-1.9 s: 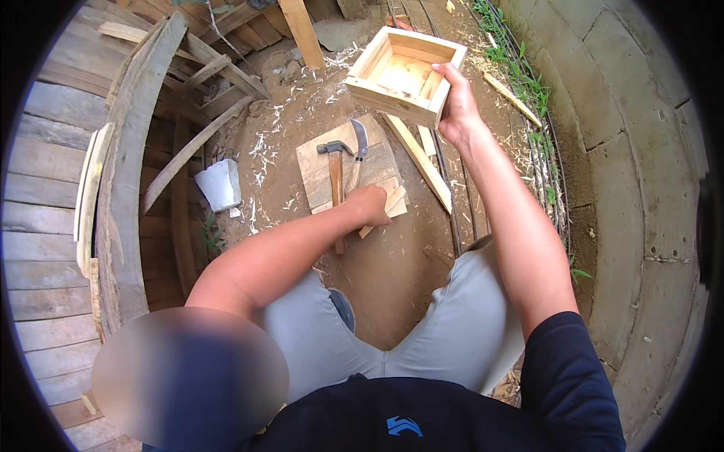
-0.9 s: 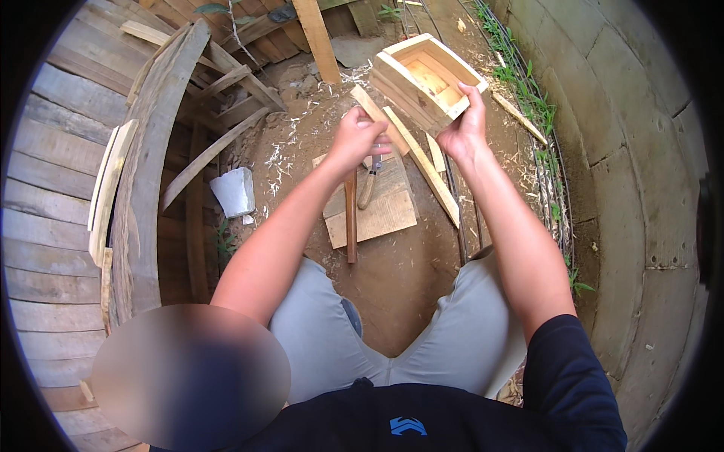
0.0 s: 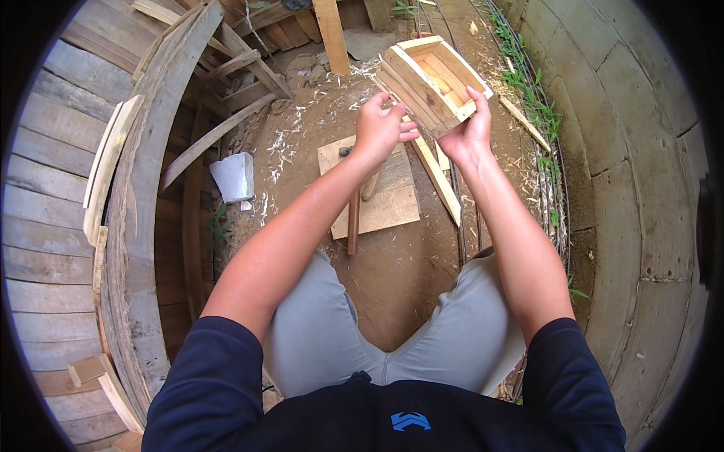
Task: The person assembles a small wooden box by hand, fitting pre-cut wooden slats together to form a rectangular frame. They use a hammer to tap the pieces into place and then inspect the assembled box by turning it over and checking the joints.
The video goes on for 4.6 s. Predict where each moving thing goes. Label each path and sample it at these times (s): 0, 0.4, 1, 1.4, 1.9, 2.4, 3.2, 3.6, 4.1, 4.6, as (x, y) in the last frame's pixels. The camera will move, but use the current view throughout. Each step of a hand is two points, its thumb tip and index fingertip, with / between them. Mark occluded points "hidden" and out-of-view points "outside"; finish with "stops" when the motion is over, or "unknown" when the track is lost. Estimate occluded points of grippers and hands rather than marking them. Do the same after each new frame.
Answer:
small wooden box: (434, 85) (435, 82) (434, 80) (433, 78) (437, 69) (424, 73) (426, 78) (463, 72) (460, 55) (416, 72)
left hand: (403, 102)/(393, 94) (406, 100)/(398, 91) (404, 92)/(401, 82) (406, 92)/(396, 81) (416, 77)/(402, 85) (422, 79)/(404, 81) (420, 94)/(385, 92) (469, 100)/(417, 93) (461, 96)/(410, 87) (429, 97)/(374, 96)
right hand: (472, 85)/(445, 79) (474, 84)/(445, 77) (477, 83)/(443, 75) (480, 84)/(446, 74) (472, 78)/(446, 68) (457, 77)/(434, 70) (461, 88)/(444, 80) (506, 95)/(489, 95) (488, 80)/(474, 82) (471, 99)/(447, 100)

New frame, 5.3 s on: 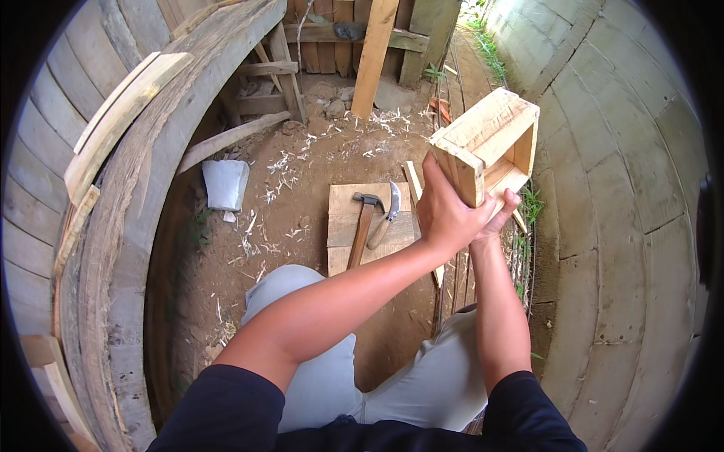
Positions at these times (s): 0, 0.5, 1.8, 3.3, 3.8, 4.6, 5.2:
small wooden box: (486, 145) (481, 145) (494, 142) (460, 132) (452, 150) stops
left hand: (484, 191)/(440, 151) (471, 174)/(434, 133) (479, 181)/(439, 122) (435, 154)/(422, 127) (450, 138)/(432, 136) (444, 139)/(431, 140) (441, 136)/(424, 138)
right hand: (507, 191)/(485, 162) (506, 185)/(480, 149) (502, 192)/(474, 151) (483, 169)/(456, 149) (481, 161)/(459, 161) (480, 159)/(452, 162) (481, 160)/(453, 157)

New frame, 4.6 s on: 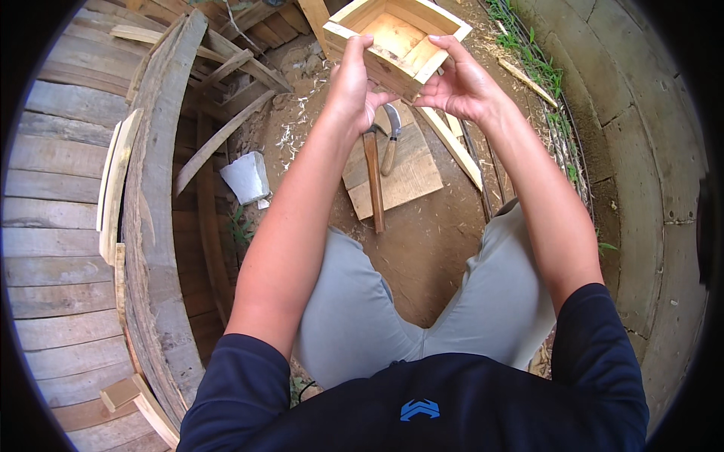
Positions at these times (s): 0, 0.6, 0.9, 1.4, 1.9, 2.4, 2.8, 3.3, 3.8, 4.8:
small wooden box: (396, 40) (394, 39) (396, 29) (400, 22) (401, 24) (402, 20) (403, 19) (401, 19) (400, 15) (409, 90)
left hand: (370, 36)/(376, 45) (368, 35)/(369, 47) (364, 35)/(371, 44) (363, 35)/(367, 37) (361, 35)/(370, 37) (361, 35)/(366, 33) (360, 38)/(366, 31) (353, 40)/(359, 30) (342, 40)/(354, 26) (331, 84)/(329, 26)
right hand: (430, 36)/(415, 55) (431, 37)/(415, 51) (434, 33)/(409, 45) (445, 28)/(405, 34) (436, 36)/(402, 37) (429, 46)/(401, 43) (428, 50)/(405, 42) (418, 55)/(406, 39) (414, 59)/(407, 40) (434, 113)/(422, 65)

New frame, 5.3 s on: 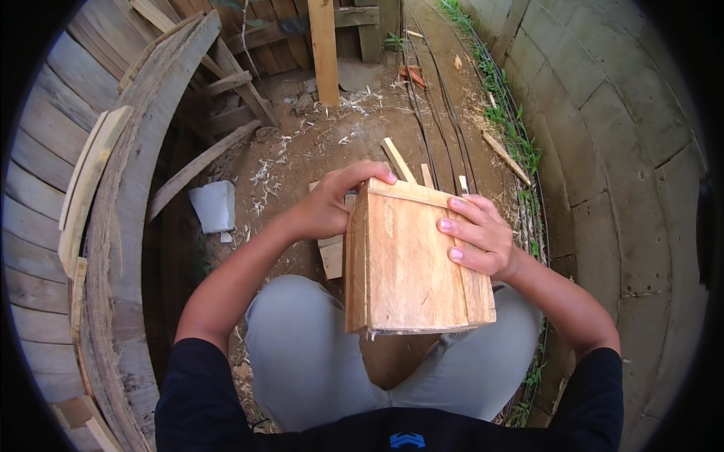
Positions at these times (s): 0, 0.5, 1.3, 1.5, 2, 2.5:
small wooden box: (419, 258) (379, 279) (356, 299) (358, 302) (360, 310) (360, 310)
short thin wooden slat: (413, 193) (370, 217) (357, 240) (357, 244) (363, 253) (360, 257)
left hand: (381, 221)/(392, 179) (340, 239)/(344, 208) (318, 223)/(324, 226) (317, 229)/(323, 225) (320, 242)/(325, 250) (330, 272)/(329, 248)
right hand: (448, 254)/(453, 248) (409, 268)/(406, 270) (388, 286)/(380, 295) (390, 290)/(383, 301) (396, 303)/(390, 307) (392, 308)/(386, 310)

